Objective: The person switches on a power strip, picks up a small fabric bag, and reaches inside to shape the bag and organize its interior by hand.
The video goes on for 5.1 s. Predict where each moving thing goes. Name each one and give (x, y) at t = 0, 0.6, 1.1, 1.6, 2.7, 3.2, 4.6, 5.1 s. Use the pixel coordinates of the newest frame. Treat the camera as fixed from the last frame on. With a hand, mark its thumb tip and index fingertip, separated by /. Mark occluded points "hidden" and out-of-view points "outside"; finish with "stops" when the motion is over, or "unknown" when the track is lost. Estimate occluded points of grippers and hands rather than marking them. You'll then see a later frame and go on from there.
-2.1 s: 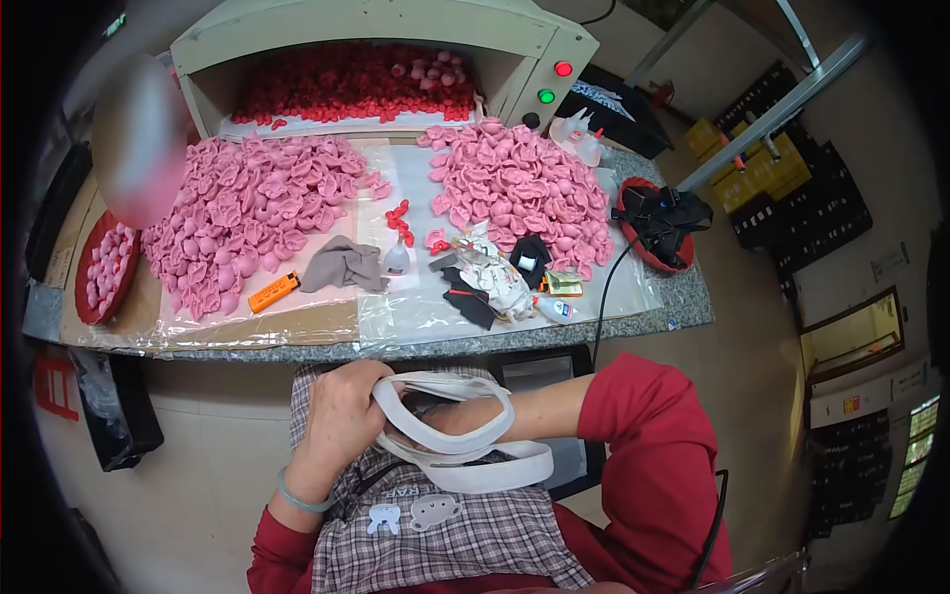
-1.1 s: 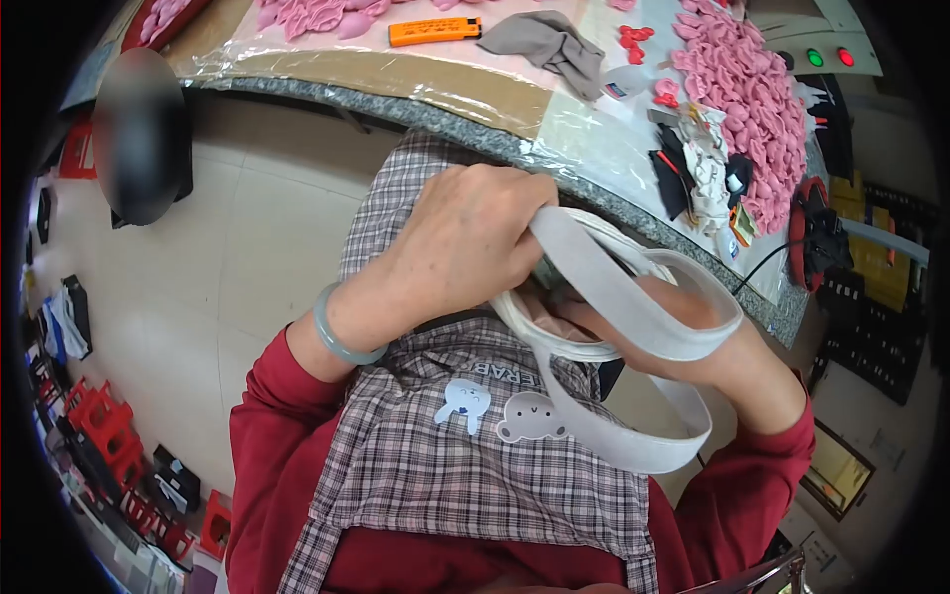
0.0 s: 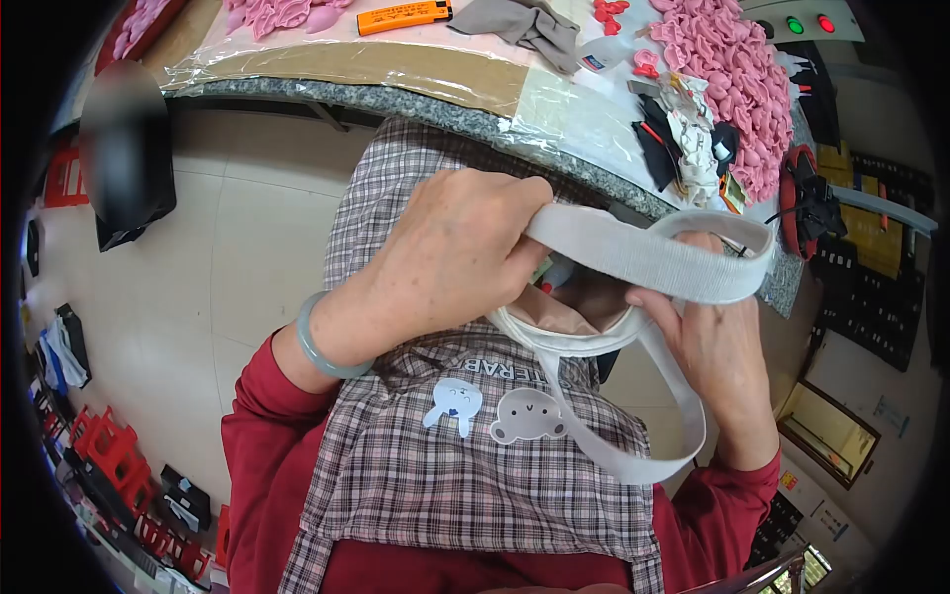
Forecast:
floral fabric bag with white handles: (576, 290) (573, 310) (540, 283) (539, 266) (526, 257) (531, 249) (531, 232) (528, 239)
left hand: (531, 237)/(536, 219) (504, 225)/(474, 223) (498, 221)/(464, 215) (510, 194)/(485, 175) (464, 340)/(487, 313) (447, 308)/(471, 279) (450, 280)/(440, 257) (453, 288)/(446, 263)
right hand: (645, 286)/(674, 226) (678, 297)/(706, 242) (640, 288)/(650, 239) (616, 271)/(631, 225) (544, 269)/(506, 239) (517, 253)/(480, 228) (511, 227)/(474, 207) (506, 262)/(499, 249)

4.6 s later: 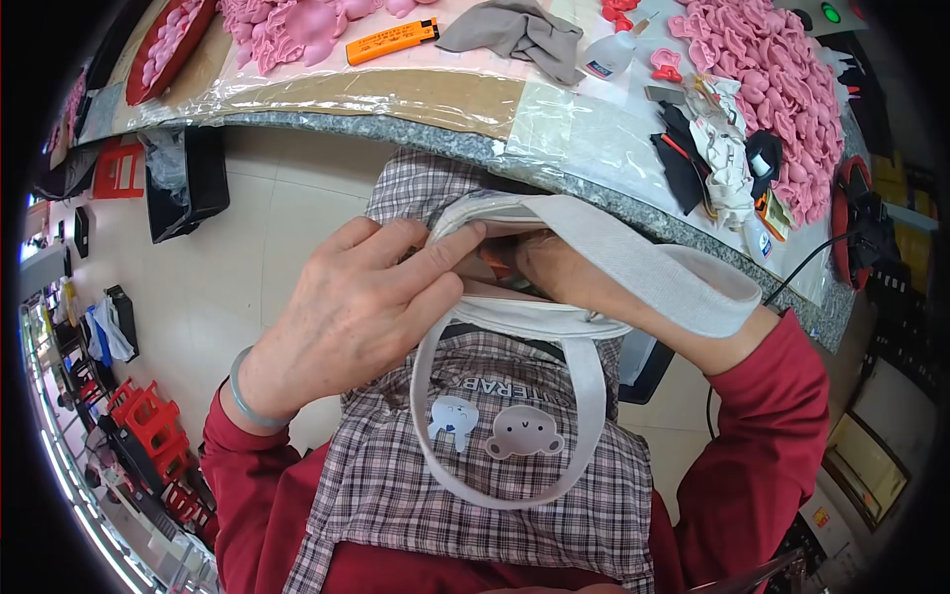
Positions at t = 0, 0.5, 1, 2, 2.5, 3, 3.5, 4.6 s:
floral fabric bag with white handles: (522, 264) (519, 272) (530, 275) (529, 272) (528, 275) (518, 261) (544, 268) (467, 258)
left hand: (428, 314)/(414, 293) (428, 324)/(418, 300) (450, 326)/(446, 301) (459, 339)/(454, 319) (451, 319)/(453, 297) (568, 334)/(585, 311) (592, 371)/(608, 344) (420, 316)/(428, 280)
right hand: (508, 256)/(471, 235) (499, 294)/(501, 277) (520, 303)/(536, 289) (480, 257)/(475, 248) (432, 251)/(431, 239) (457, 252)/(439, 245) (483, 246)/(464, 234) (516, 218)/(482, 209)

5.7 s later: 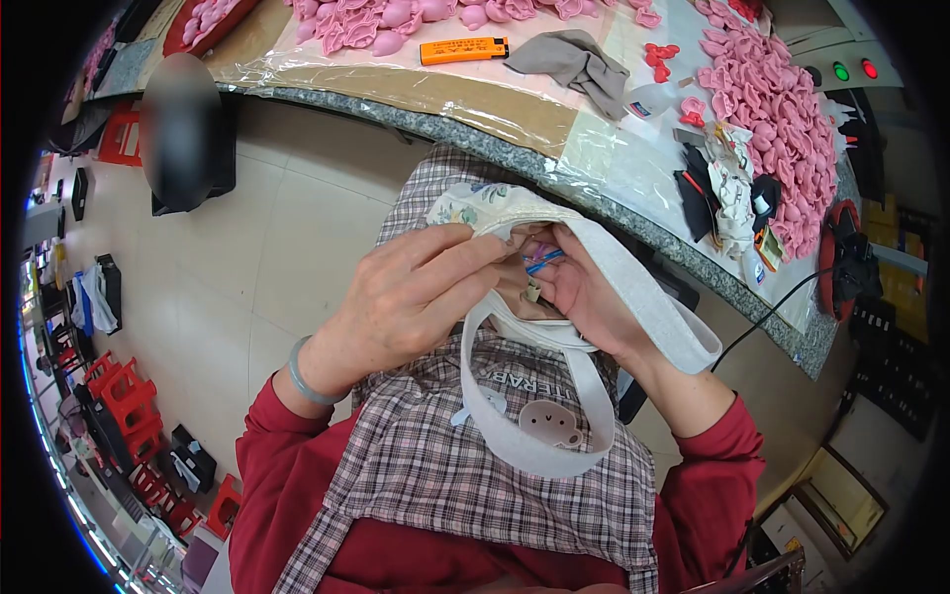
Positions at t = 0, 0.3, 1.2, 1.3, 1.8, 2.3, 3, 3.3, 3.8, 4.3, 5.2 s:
floral fabric bag with white handles: (517, 255) (515, 257) (514, 260) (516, 260) (521, 259) (525, 254) (523, 264) (522, 266) (522, 265) (528, 266) (546, 277)
small bunch of blue clips: (543, 261) (540, 259) (540, 263) (541, 263) (534, 270) (535, 288) (549, 285) (582, 284) hidden hidden hidden
left hand: (476, 305)/(482, 271) (474, 306)/(480, 272) (471, 307)/(478, 274) (474, 310)/(480, 279) (454, 319)/(490, 294) (486, 333)/(496, 317) (468, 321)/(473, 309) (461, 318)/(465, 309) (442, 308)/(444, 293) (460, 322)/(454, 313) (477, 336)/(471, 335)
right hand: (565, 227)/(527, 214) (565, 233)/(524, 221) (568, 232)/(524, 222) (574, 233)/(528, 224) (545, 263)/(518, 238) (566, 256)/(522, 235) (583, 253)/(537, 242) (552, 298)/(539, 265) (580, 301)/(559, 256) (626, 280)/(583, 271) (560, 310)/(554, 293)

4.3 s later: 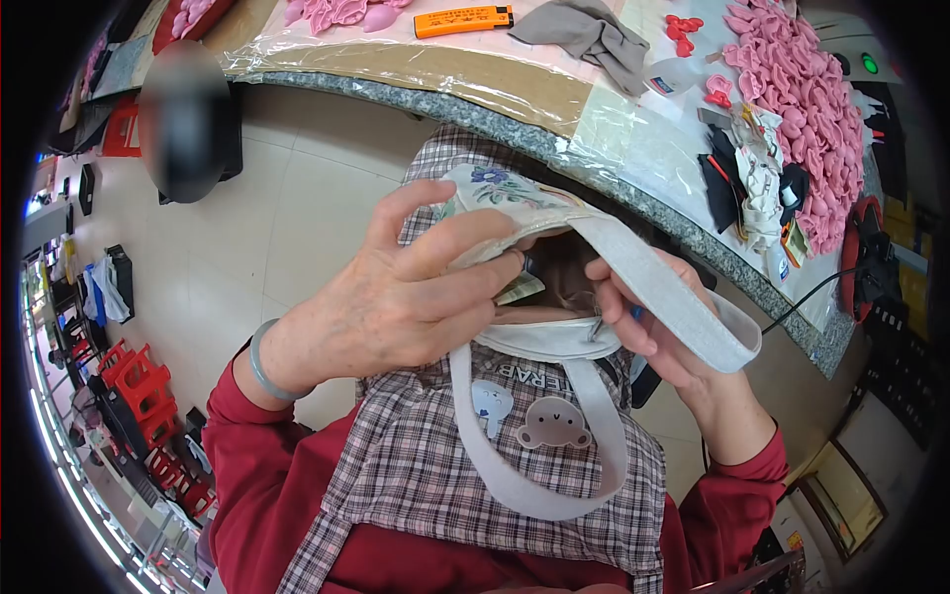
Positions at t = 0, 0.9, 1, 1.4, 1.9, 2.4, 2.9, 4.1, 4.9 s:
floral fabric bag with white handles: (534, 260) (555, 270) (564, 271) (573, 277) (562, 277) (587, 309) (584, 290) (540, 301) (609, 293)
left hand: (460, 319)/(452, 311) (478, 335)/(469, 336) (488, 332)/(483, 331) (503, 332)/(503, 319) (487, 322)/(503, 309) (582, 252)/(610, 240) (545, 221)/(574, 215) (453, 244)/(465, 238) (588, 297)/(559, 249)
right hand: (644, 282)/(596, 267) (571, 305)/(564, 285) (599, 305)/(595, 290) (582, 317)/(584, 298) (590, 317)/(559, 284) (591, 317)/(559, 290) (708, 331)/(662, 293) (673, 344)/(649, 341) (697, 321)/(671, 302)

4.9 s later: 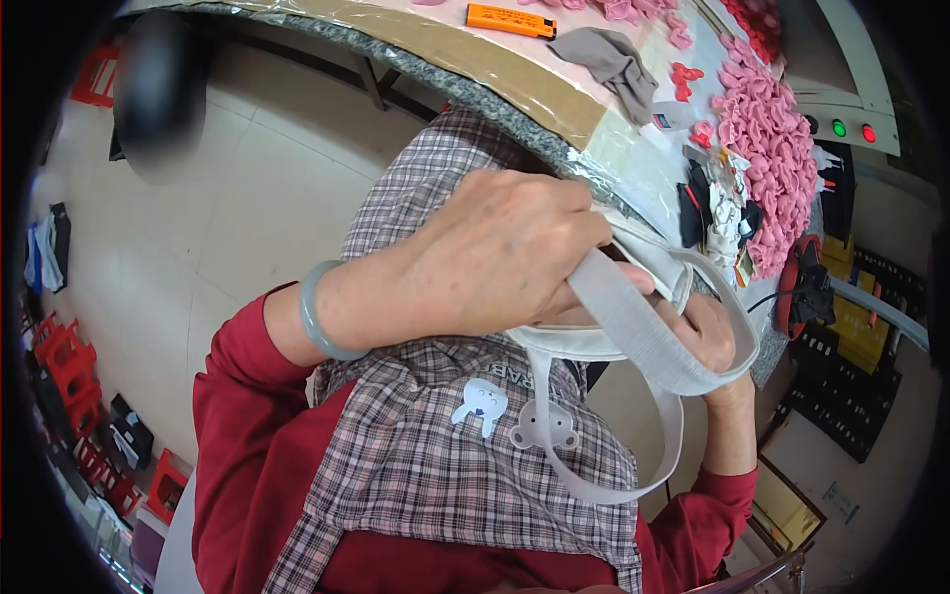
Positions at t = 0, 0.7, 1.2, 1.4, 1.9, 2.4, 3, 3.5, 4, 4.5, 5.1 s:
floral fabric bag with white handles: (609, 290) (629, 300) (600, 289) (595, 284) (600, 284) (608, 297) (603, 288) (605, 286) (619, 286) (614, 285) (649, 292)
left hand: (612, 287)/(588, 244) (665, 295)/(632, 257) (624, 266)/(608, 227) (625, 270)/(592, 227) (617, 282)/(598, 222) (641, 298)/(618, 237) (641, 277)/(614, 226) (638, 266)/(612, 217) (646, 259)/(612, 223) (664, 264)/(616, 227) (665, 248)/(615, 219)
right hand: (668, 322)/(653, 303) (661, 325)/(672, 299) (653, 342)/(647, 321) (643, 342)/(636, 319) (647, 364)/(636, 316) (551, 315)/(531, 302) (551, 312)/(518, 268) (549, 297)/(515, 259) (561, 289)/(558, 275) (563, 305)/(543, 271) (736, 289)/(767, 274)

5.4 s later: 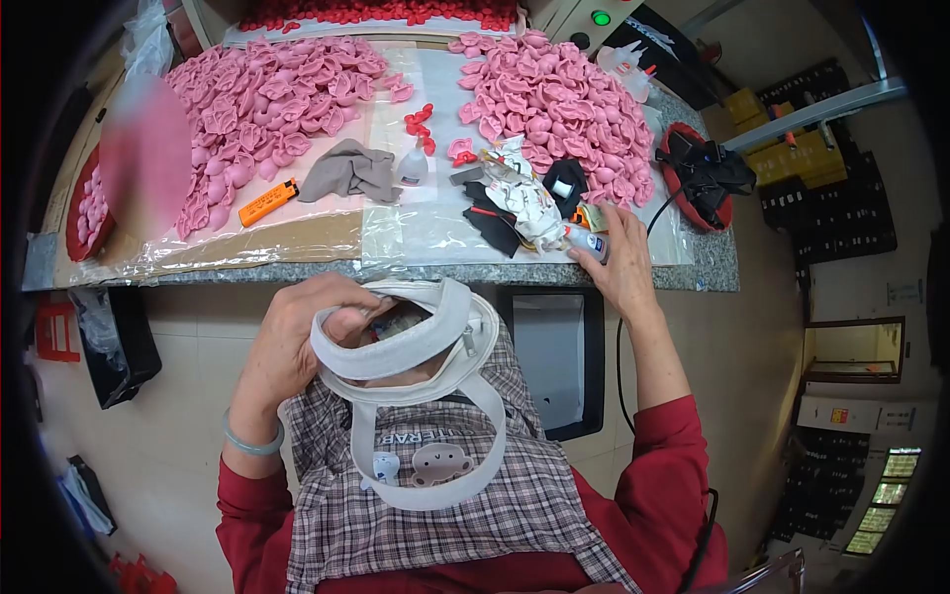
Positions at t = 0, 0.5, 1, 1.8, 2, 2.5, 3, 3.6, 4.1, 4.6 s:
floral fabric bag with white handles: (413, 339) (413, 337) (410, 337) (398, 345) (387, 346) (403, 339) (425, 354) (405, 344) stops
small white glue bottle with red cap: (585, 241) (599, 238) (604, 237) (607, 240) (625, 244) (545, 295) (480, 317) (404, 342) stops
orange lighter with printed label: (591, 220) (585, 219) (589, 222) (593, 228) (608, 228) (510, 304) hidden hidden hidden hidden
crumpled white patterned cloth: (522, 196) (522, 196) (522, 196) (522, 196) (522, 196) (522, 196) (522, 196) (522, 196) (549, 169) (554, 184)
black fabric piece with white tag: (564, 183) (564, 183) (564, 183) (564, 183) (564, 183) (564, 183) (564, 183) (564, 183) (521, 186) (499, 196)
left hand: (367, 318)/(371, 304) (366, 317)/(371, 301) (368, 314)/(371, 301) (370, 322)/(374, 309) (362, 322)/(367, 306) (352, 298)/(366, 286) (401, 336)/(391, 318) (381, 334)/(379, 313) stops
right hand: (574, 254)/(604, 203) (587, 242)/(598, 203) (592, 237)/(599, 212) (592, 241)/(597, 222) (602, 239)/(607, 221) (507, 325)/(501, 291) (384, 385)/(375, 367) (517, 222)/(522, 192) (553, 168)/(553, 159) (556, 175)/(561, 157)

